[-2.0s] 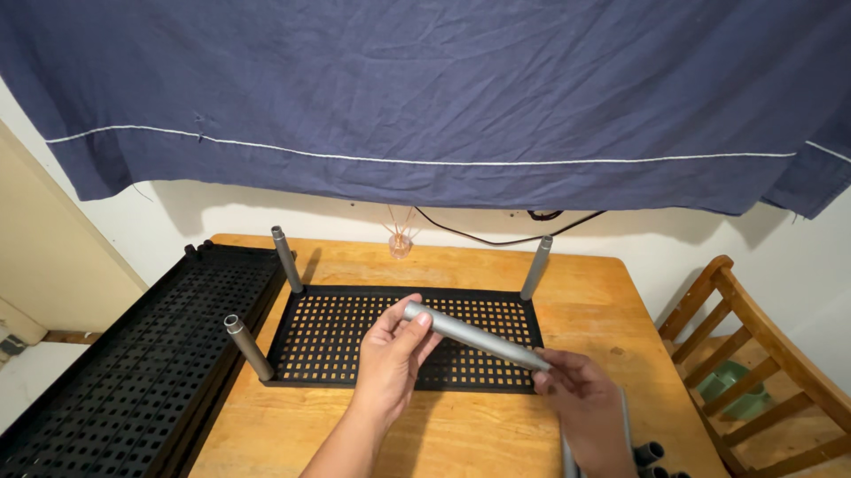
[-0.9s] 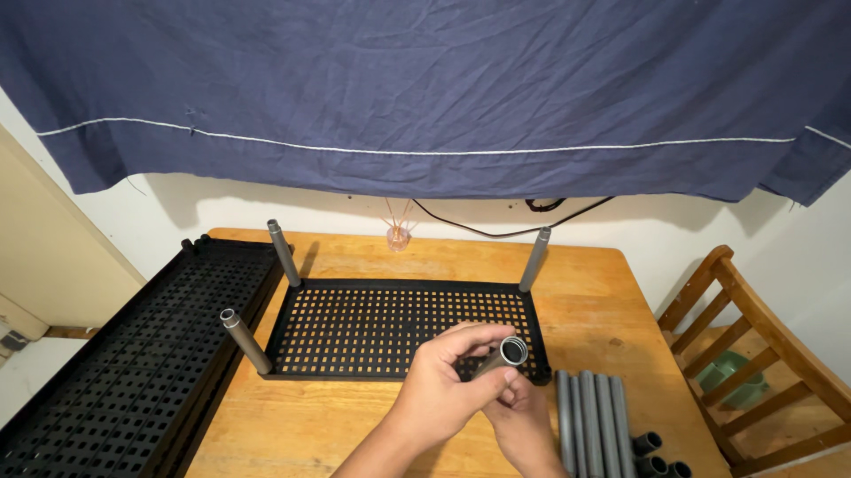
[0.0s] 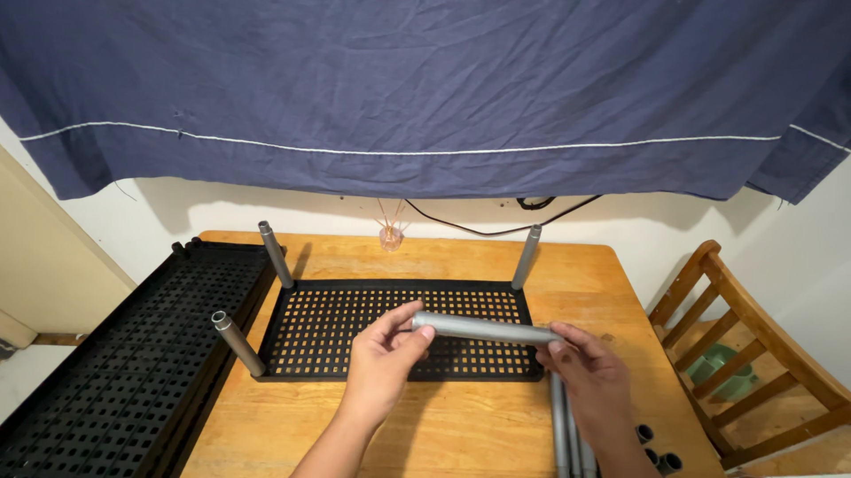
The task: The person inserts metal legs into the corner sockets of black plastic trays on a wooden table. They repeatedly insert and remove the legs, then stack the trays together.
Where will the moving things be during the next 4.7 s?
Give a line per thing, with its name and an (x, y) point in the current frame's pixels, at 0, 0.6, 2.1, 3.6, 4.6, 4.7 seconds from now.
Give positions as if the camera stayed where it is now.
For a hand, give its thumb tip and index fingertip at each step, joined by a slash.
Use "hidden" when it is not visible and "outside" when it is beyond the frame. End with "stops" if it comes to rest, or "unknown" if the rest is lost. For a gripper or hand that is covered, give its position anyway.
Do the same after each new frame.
gray metal tube leg: (485, 331) (466, 327) (420, 366) (550, 429) stops
left hand: (428, 332)/(421, 305) (402, 321)/(395, 304) (421, 365)/(413, 326) (558, 440)/(542, 427) (572, 442)/(550, 428) (563, 436)/(544, 425)
right hand: (556, 347)/(553, 328) (536, 355)/(538, 333) (433, 393)/(431, 374) outside/(589, 472) outside outside/(584, 474)

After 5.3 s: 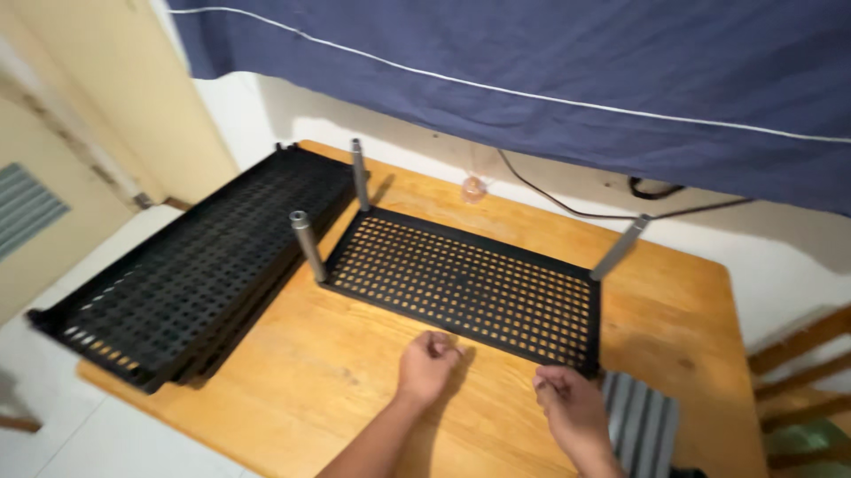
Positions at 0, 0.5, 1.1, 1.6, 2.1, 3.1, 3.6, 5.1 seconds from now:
gray metal tube leg: (310, 248) (310, 248) (310, 248) (313, 229) (317, 238) (322, 242) (314, 239) (312, 238)
left hand: (461, 349)/(450, 348) (340, 321)/(332, 317) (370, 328)/(341, 291) (376, 316)/(347, 271) (380, 332)/(347, 276) (378, 342)/(349, 277) (379, 343)/(353, 285) (378, 344)/(350, 279)
right hand: (538, 380)/(537, 377) (417, 319)/(419, 318) (325, 233)/(343, 213) (281, 218)/(307, 199) (295, 210)/(309, 215) (301, 222)/(310, 226) (293, 228)/(319, 220) (300, 228)/(319, 219)

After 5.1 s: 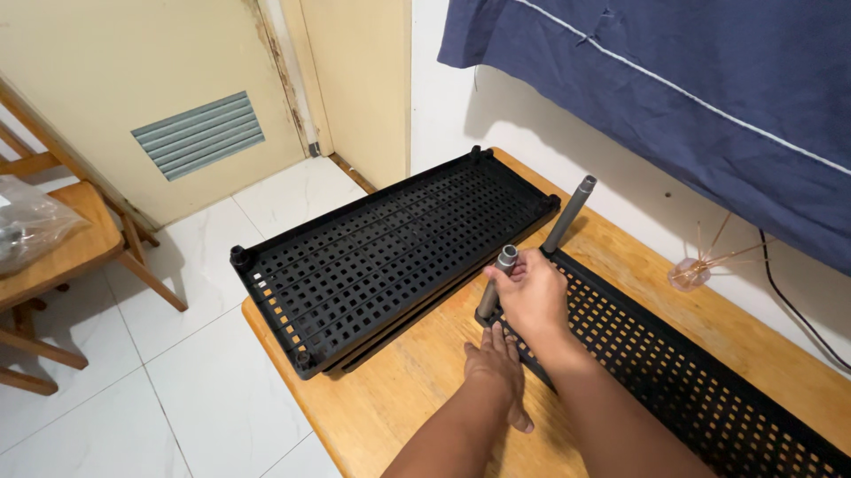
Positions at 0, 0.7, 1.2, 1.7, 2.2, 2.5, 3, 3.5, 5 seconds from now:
right hand: (489, 270)/(512, 267) (490, 274)/(509, 264) (487, 276)/(515, 263) (495, 271)/(501, 251) (496, 278)/(496, 262) (481, 278)/(512, 263) (489, 279)/(499, 266) (494, 284)/(500, 272) (488, 274)/(500, 264)

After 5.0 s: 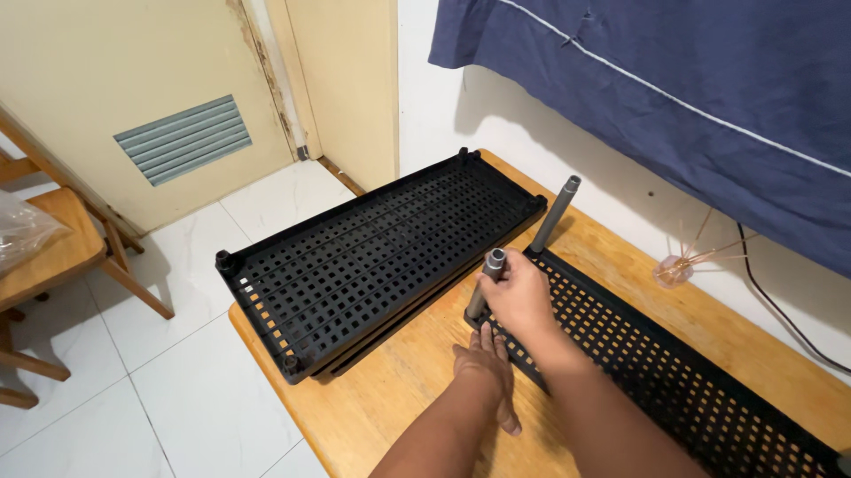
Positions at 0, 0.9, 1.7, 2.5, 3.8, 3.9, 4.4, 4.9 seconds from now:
gray metal tube leg: (484, 285) (484, 285) (484, 283) (486, 287) (491, 288) (490, 289) (491, 289) (502, 244)
left hand: (515, 437)/(497, 334) (513, 437)/(495, 333) (511, 436)/(496, 333) (508, 435)/(499, 333) (507, 380)/(503, 337) (508, 374)/(503, 335) (503, 410)/(503, 338) (492, 424)/(493, 345)
right hand: (478, 272)/(490, 262) (476, 275)/(498, 268) (478, 278)/(495, 275) (485, 285)/(494, 280) (481, 287)/(499, 281) (485, 290)/(495, 281) (481, 284)/(507, 278) (499, 237)/(515, 210)

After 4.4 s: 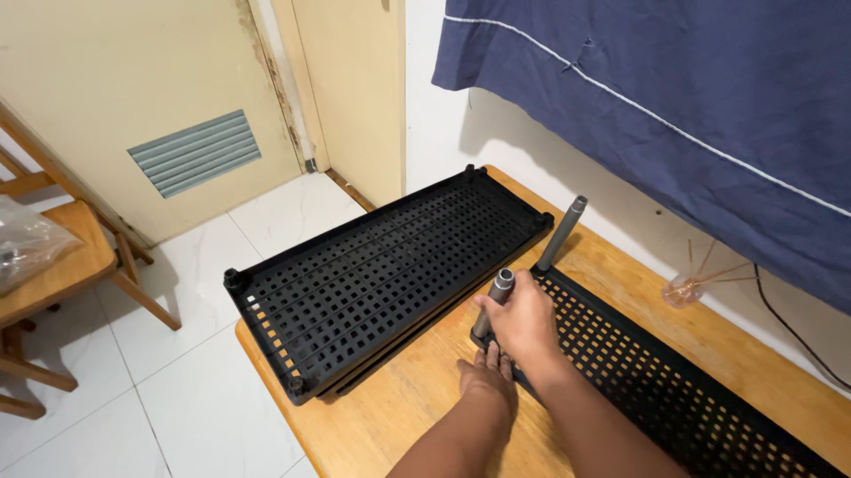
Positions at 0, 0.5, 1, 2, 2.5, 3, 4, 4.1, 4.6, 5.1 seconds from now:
gray metal tube leg: (492, 305) (503, 262) (546, 294) (621, 270) (629, 271) (654, 302) (774, 403) (769, 410) outside outside
left hand: (503, 428)/(504, 355) (492, 443)/(494, 361) (487, 304)/(493, 310) (540, 259)/(545, 259) (552, 252)/(553, 257) (636, 264)/(638, 258) outside outside (760, 380)/(760, 342) (819, 393)/(804, 351)
right hand: (482, 301)/(508, 295) (500, 255)/(516, 229) (571, 295)/(580, 282) (771, 308)/(747, 291) (778, 316)/(748, 301) (704, 390)/(700, 364) (673, 441)/(669, 414) (687, 455)/(681, 422) outside outside

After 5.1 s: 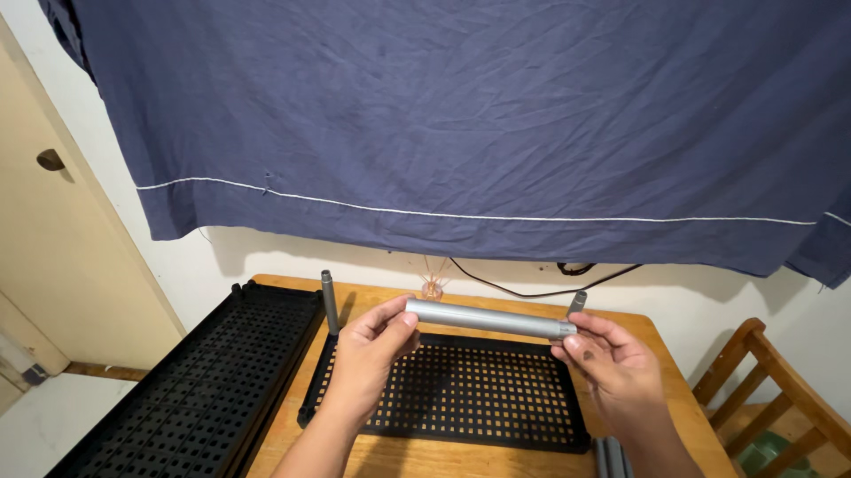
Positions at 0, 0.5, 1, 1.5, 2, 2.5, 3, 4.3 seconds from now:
gray metal tube leg: (491, 320) (493, 348) (512, 382) (548, 377) (606, 414) outside outside outside
left hand: (410, 316)/(412, 299) (456, 310)/(449, 282) (523, 370)/(528, 323) (546, 378)/(547, 347) (614, 443)/(606, 421) outside outside outside/(586, 454)
right hand: (577, 342)/(573, 321) (528, 413)/(546, 383) (496, 431)/(508, 400) (521, 446)/(534, 428) outside/(610, 475) outside outside outside

